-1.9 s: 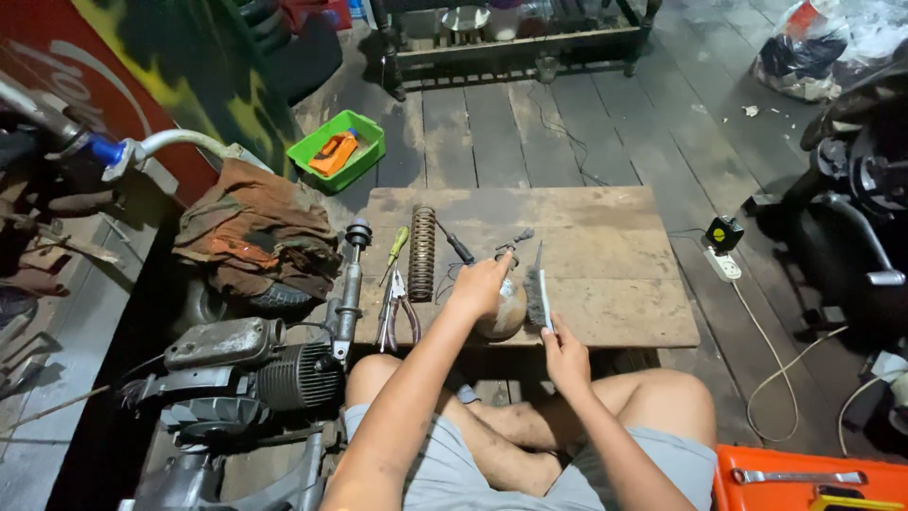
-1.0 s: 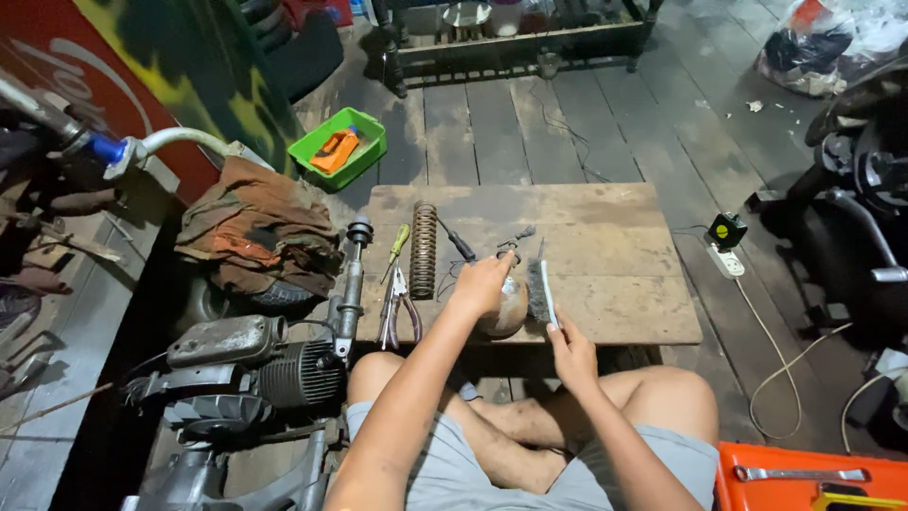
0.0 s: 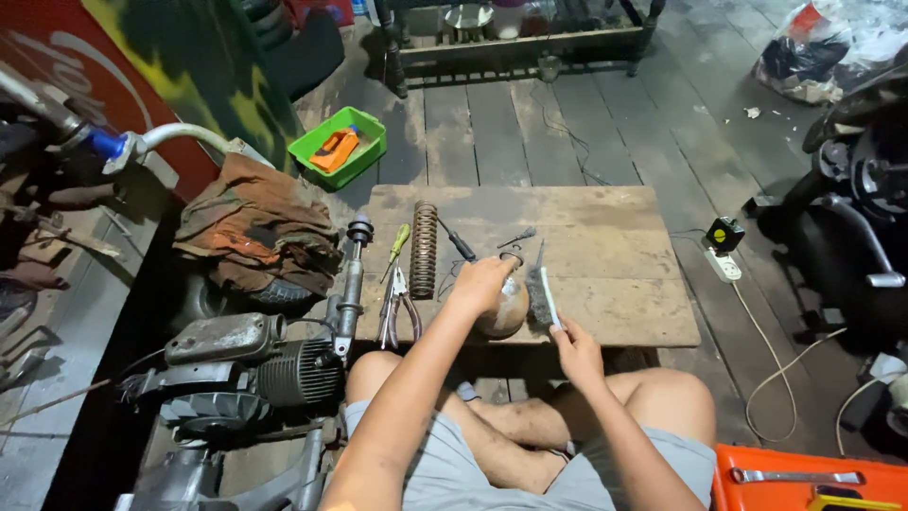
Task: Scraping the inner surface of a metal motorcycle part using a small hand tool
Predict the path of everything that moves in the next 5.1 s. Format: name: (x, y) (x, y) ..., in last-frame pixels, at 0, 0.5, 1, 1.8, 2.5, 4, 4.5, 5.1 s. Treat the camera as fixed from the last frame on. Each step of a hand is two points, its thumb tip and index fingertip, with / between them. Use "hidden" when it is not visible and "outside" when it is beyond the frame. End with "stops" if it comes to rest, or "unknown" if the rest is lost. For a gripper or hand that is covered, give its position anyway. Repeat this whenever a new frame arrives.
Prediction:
left hand: (499, 296)/(514, 260) (495, 291)/(511, 259) (494, 295)/(511, 260) (496, 299)/(509, 264) (498, 305)/(506, 271) (500, 322)/(502, 274) stops
right hand: (551, 330)/(554, 315) (545, 330)/(549, 314) (549, 335)/(554, 321) (548, 330)/(553, 316) (546, 343)/(553, 326) stops

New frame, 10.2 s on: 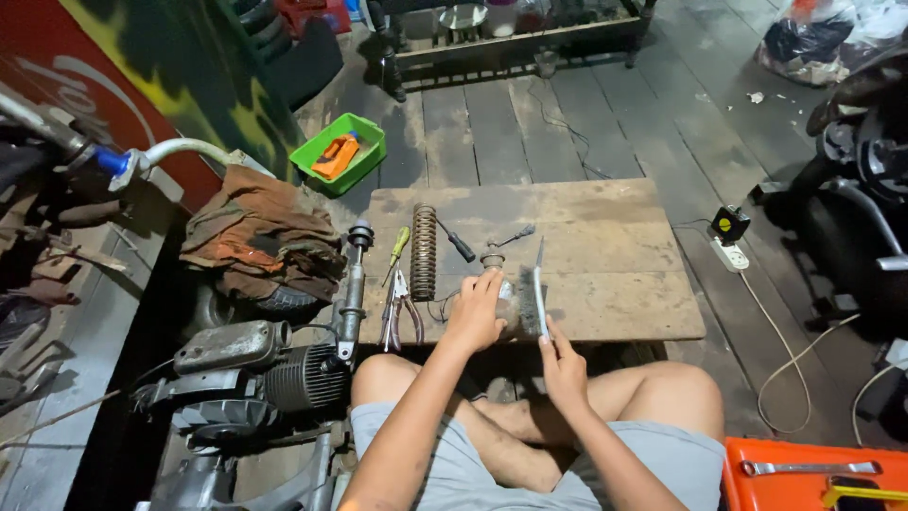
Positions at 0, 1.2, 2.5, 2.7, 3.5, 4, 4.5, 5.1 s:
wire brush with white and red handle: (536, 307) (542, 314) (540, 282) (538, 275) (549, 295) (545, 303) (544, 309) (539, 310)
right hand: (543, 341)/(547, 320) (545, 350)/(553, 331) (541, 308)/(548, 294) (539, 301)/(546, 288) (552, 327)/(559, 311) (546, 335)/(553, 315) (547, 340)/(554, 322) (543, 344)/(547, 324)

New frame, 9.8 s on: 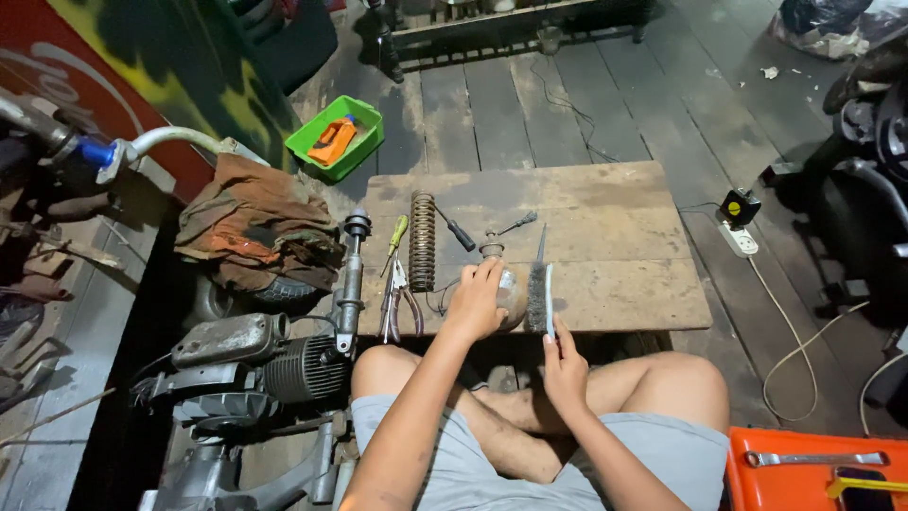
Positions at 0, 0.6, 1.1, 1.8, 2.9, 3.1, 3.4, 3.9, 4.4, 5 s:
wire brush with white and red handle: (545, 304) (545, 308) (545, 312) (546, 311) (558, 273) (562, 266) (564, 265) (557, 257) stops
dark metal scraper with pointed tang: (541, 248) (541, 248) (541, 248) (541, 248) (541, 248) (541, 248) (541, 248) (531, 259) (523, 274) (532, 279)
right hand: (546, 340)/(553, 318) (549, 340)/(554, 321) (552, 348)/(556, 324) (549, 344)/(555, 323) (567, 299)/(581, 296) (578, 294)/(586, 292) (573, 294)/(585, 288) (529, 284)/(533, 275) (539, 283)/(542, 263) (554, 284)/(546, 274)

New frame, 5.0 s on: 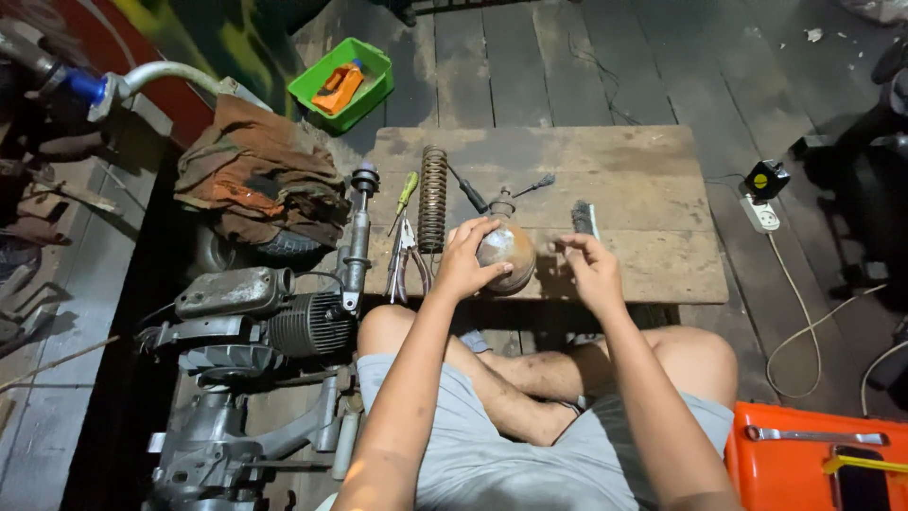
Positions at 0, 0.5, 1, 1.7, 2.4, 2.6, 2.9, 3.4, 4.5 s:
wire brush with white and red handle: (589, 229) (589, 229) (589, 229) (589, 229) (589, 229) (589, 229) (589, 229) (581, 231) (536, 223)
dark metal scraper with pointed tang: (556, 247) (554, 249) (545, 238) (555, 229) (539, 218) (555, 232) (546, 228) (545, 260) (545, 260)
left hand: (512, 269)/(499, 221) (512, 268)/(499, 221) (515, 270)/(501, 222) (521, 276)/(497, 214) (523, 278)/(501, 227) (522, 278)/(500, 228) (522, 277)/(500, 226) (522, 274)/(501, 225) (531, 258)/(517, 224)
right hand: (571, 252)/(564, 242) (567, 269)/(567, 253) (558, 259)/(559, 245) (567, 249)/(567, 244) (552, 241)/(549, 231) (572, 251)/(570, 235) (565, 246)/(561, 240) (574, 260)/(594, 245) (558, 269)/(556, 228)

